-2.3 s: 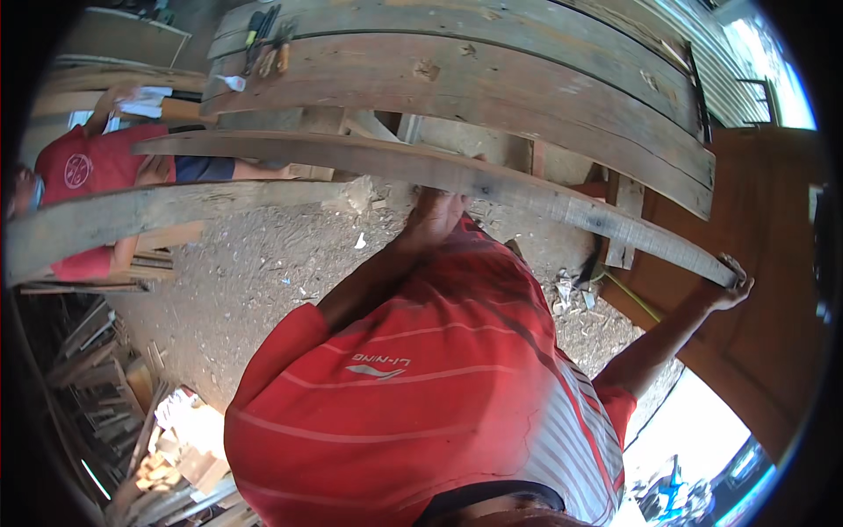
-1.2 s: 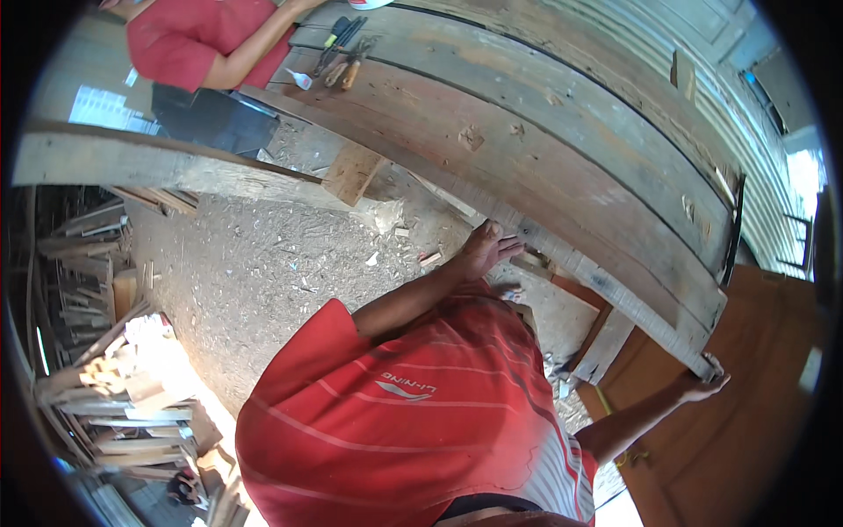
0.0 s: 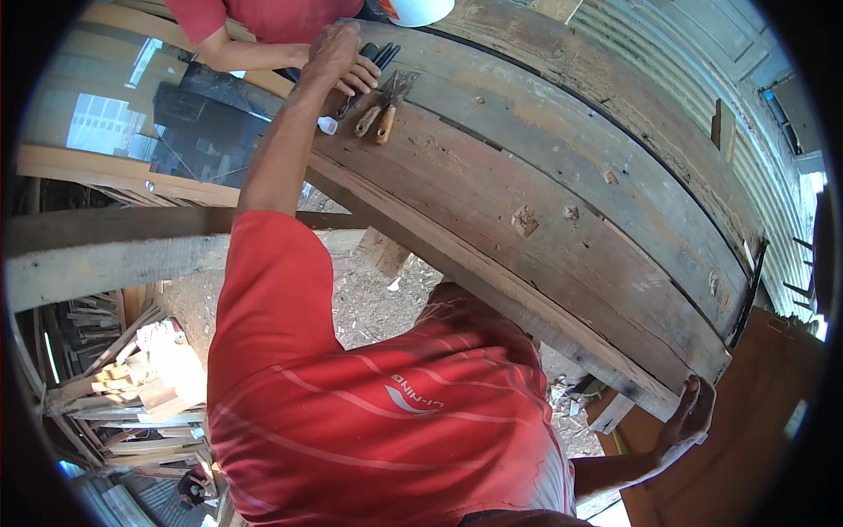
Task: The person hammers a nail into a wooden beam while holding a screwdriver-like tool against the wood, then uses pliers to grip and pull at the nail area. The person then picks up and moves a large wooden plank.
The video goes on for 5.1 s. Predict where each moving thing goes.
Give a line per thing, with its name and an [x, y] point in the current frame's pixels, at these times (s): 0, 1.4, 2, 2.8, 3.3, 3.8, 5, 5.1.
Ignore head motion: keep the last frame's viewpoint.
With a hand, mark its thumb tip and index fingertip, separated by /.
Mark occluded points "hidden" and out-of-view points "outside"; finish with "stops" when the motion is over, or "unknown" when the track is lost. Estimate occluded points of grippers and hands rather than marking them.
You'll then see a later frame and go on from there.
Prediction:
long wooden plank with a knot in its edge: [481, 274] [587, 338] stops
black and yellow screwdriver: [365, 55] [436, 23] [523, 273] [556, 273] [674, 280] [702, 412] [686, 420] [685, 417]
black claw hammer: [751, 292] [751, 292] [734, 326] [727, 421] [694, 515] [602, 523] [599, 499] [603, 495]
left hand: [365, 61]/[373, 67] [439, 34]/[445, 4] [542, 279]/[544, 230] [565, 285]/[579, 247] [665, 311]/[688, 265] [684, 432]/[691, 421] [681, 430]/[677, 431] [670, 436]/[677, 426]
right hand: [699, 382]/[696, 381] [713, 369]/[715, 373] [745, 308]/[749, 308] [778, 310]/[772, 324] [698, 510]/[709, 500] [597, 505]/[603, 508] [569, 478]/[580, 485] [573, 475]/[581, 483]

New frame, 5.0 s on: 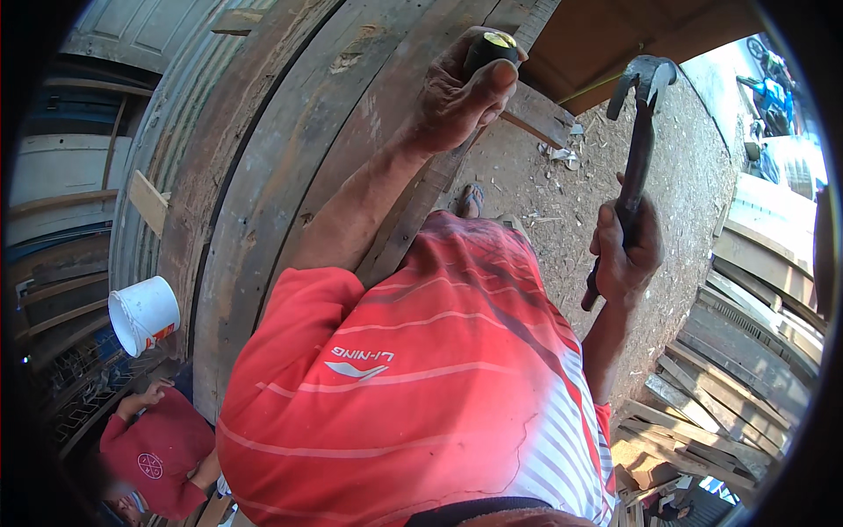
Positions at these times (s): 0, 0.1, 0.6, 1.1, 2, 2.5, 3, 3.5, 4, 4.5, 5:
black and yellow screwdriver: [491, 55] [489, 56] [489, 67] [524, 88] [493, 58] [497, 55] [501, 78] [500, 85] [509, 63] [516, 58] [465, 43]
black claw hammer: [636, 165] [630, 160] [666, 115] [789, 246] [625, 103] [620, 106] [582, 122] [590, 134] [629, 120] [624, 151] [624, 181]
left hand: [502, 64]/[519, 58] [517, 79]/[512, 61] [535, 103]/[514, 86] [550, 124]/[536, 96] [535, 96]/[506, 93] [531, 87]/[508, 81] [533, 114]/[517, 100] [534, 125]/[516, 111] [539, 84]/[513, 67] [537, 76]/[508, 28] [497, 52]/[488, 23]
right hand: [603, 209]/[619, 185] [599, 204]/[615, 185] [629, 183]/[655, 152] [794, 220]/[769, 148] [624, 174]/[630, 154] [619, 173]/[627, 148] [610, 194]/[613, 165] [606, 193]/[616, 189] [632, 167]/[626, 176] [626, 181]/[618, 188] [618, 205]/[611, 207]

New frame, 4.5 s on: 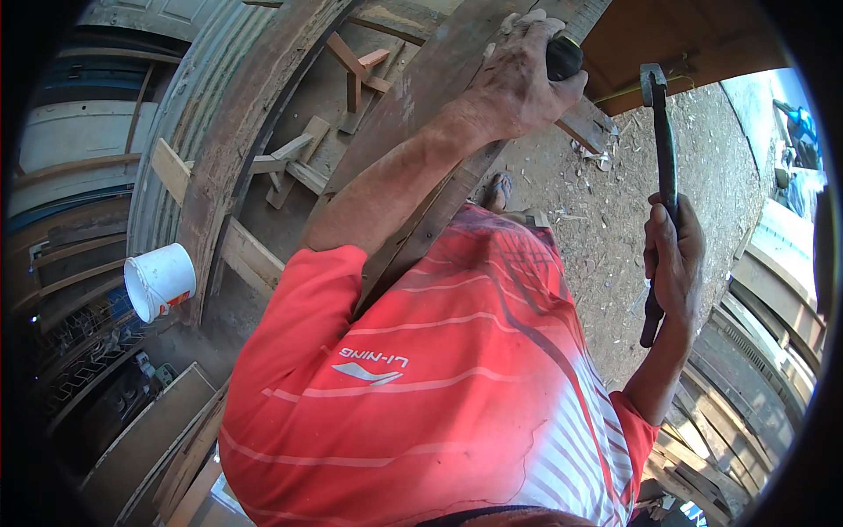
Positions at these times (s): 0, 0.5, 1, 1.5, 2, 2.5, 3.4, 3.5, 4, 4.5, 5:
black and yellow screwdriver: [562, 58] [512, 38] [468, 82] [511, 131] [535, 138] [553, 137] [423, 193] [416, 177] [421, 152] [453, 164] [442, 175]
black claw hammer: [665, 178] [655, 202] [645, 206] [741, 298] [711, 486] [653, 260] [620, 244] [619, 245] [615, 242] [501, 240] [476, 259]
left hand: [582, 80]/[556, 25] [545, 52]/[537, 19] [506, 86]/[507, 79] [558, 159]/[536, 143] [570, 175]/[550, 147] [575, 173]/[561, 151] [471, 198]/[462, 181] [464, 177]/[450, 158] [461, 160]/[450, 137] [470, 170]/[479, 156] [464, 174]/[468, 151]
right hand: [661, 204]/[651, 207] [649, 226]/[642, 224] [637, 233]/[632, 228] [657, 318]/[668, 272] [685, 455]/[685, 388] [621, 295]/[633, 305] [594, 269]/[597, 276] [594, 269]/[596, 274] [593, 266]/[597, 269] [539, 280]/[553, 272] [510, 292]/[530, 290]

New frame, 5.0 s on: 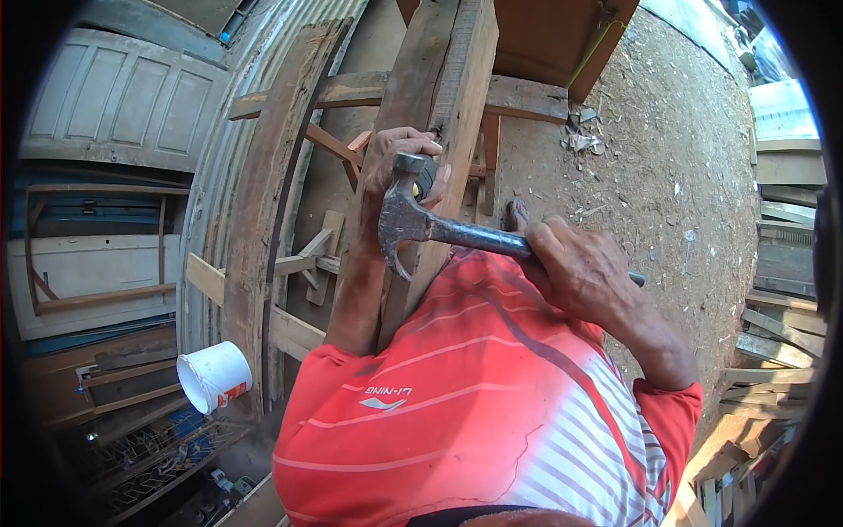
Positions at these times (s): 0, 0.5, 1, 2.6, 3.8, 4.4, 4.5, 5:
long wooden plank with a knot in its edge: [424, 261] [424, 261] [424, 261] [440, 176] [429, 197] [429, 192] [421, 196] [427, 204]
black and yellow screwdriver: [423, 179] [421, 194] [426, 162] [439, 195] [371, 147] [391, 147] [381, 145] [374, 137]
black claw hammer: [481, 238] [543, 221] [532, 104] [428, 41] [444, 26] [443, 27] [446, 27] [459, 34]
left hand: [443, 174]/[432, 149] [455, 201]/[449, 162] [426, 169]/[431, 132] [442, 208]/[415, 159] [406, 140]/[380, 131] [414, 147]/[390, 125] [405, 145]/[384, 124] [404, 141]/[375, 114]
right hand: [526, 256]/[542, 246] [561, 261]/[575, 250] [534, 147]/[549, 144] [450, 61]/[440, 43] [453, 52]/[452, 41] [456, 50]/[455, 36] [456, 51]/[455, 36] [463, 53]/[460, 35]

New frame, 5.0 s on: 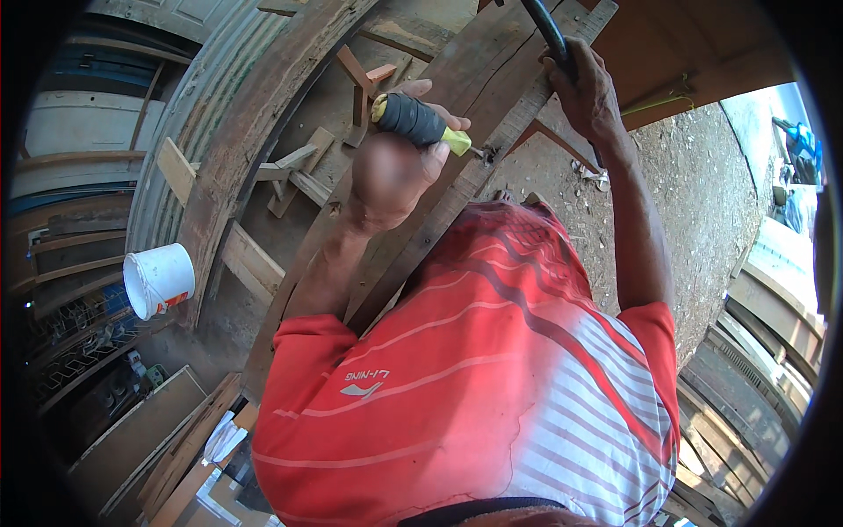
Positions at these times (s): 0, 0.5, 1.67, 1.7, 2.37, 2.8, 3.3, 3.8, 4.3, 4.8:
black and yellow screwdriver: [421, 124] [433, 130] hidden hidden [441, 140] [433, 152] hidden hidden hidden [432, 139]
black claw hammer: [556, 46] [557, 65] [544, 192] [546, 188] [594, 171] [595, 155] [551, 198] [540, 191] [510, 181] [505, 121]
left hand: [454, 148]/[434, 97] [466, 158]/[443, 115] [475, 167]/[471, 136] [477, 167]/[470, 137] [467, 161]/[465, 136] [466, 171]/[462, 148] [464, 156]/[454, 123] [464, 160]/[461, 135] [472, 165]/[468, 147] [463, 159]/[467, 140]
right hand: [550, 68]/[556, 48] [563, 107]/[571, 79] [582, 249]/[588, 181] [583, 249]/[591, 180] [599, 249]/[641, 171] [600, 237]/[631, 160] [600, 227]/[608, 168] [589, 223]/[570, 162] [582, 219]/[551, 161] [583, 207]/[580, 136]

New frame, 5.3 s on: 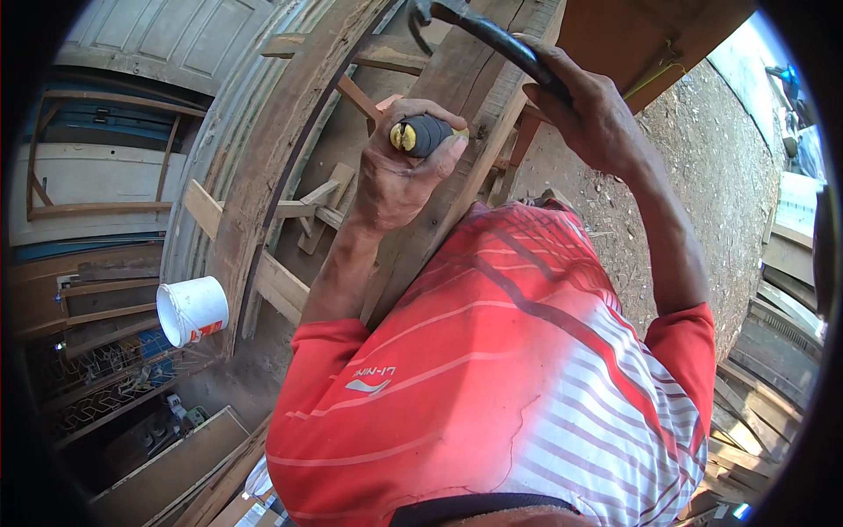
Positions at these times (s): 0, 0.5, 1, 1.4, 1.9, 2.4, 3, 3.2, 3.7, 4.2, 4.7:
black and yellow screwdriver: [425, 136] [412, 166] [400, 131] [439, 68] [457, 52] [465, 76] [464, 66] [470, 67] [478, 62] [473, 44] [444, 64]
black claw hammer: [516, 55] [521, 77] [524, 76] [528, 81] [574, 65] [550, 73] [660, 25] [691, 138] [654, 34] [586, 77] [616, 101]
left hand: [462, 148]/[447, 117] [414, 180]/[407, 149] [375, 117]/[398, 113] [454, 56]/[446, 41] [500, 64]/[476, 52] [507, 83]/[488, 70] [499, 80]/[477, 67] [507, 77]/[486, 64] [514, 82]/[493, 69] [504, 57]/[488, 61] [447, 29]/[490, 49]
right hand: [534, 94]/[520, 44] [514, 92]/[519, 64] [514, 93]/[518, 64] [516, 94]/[522, 67] [562, 77]/[566, 58] [596, 119]/[580, 56] [643, 28]/outside [656, 47]/[644, 17] [635, 104]/[621, 56] [593, 106]/[588, 69] [613, 116]/[610, 90]

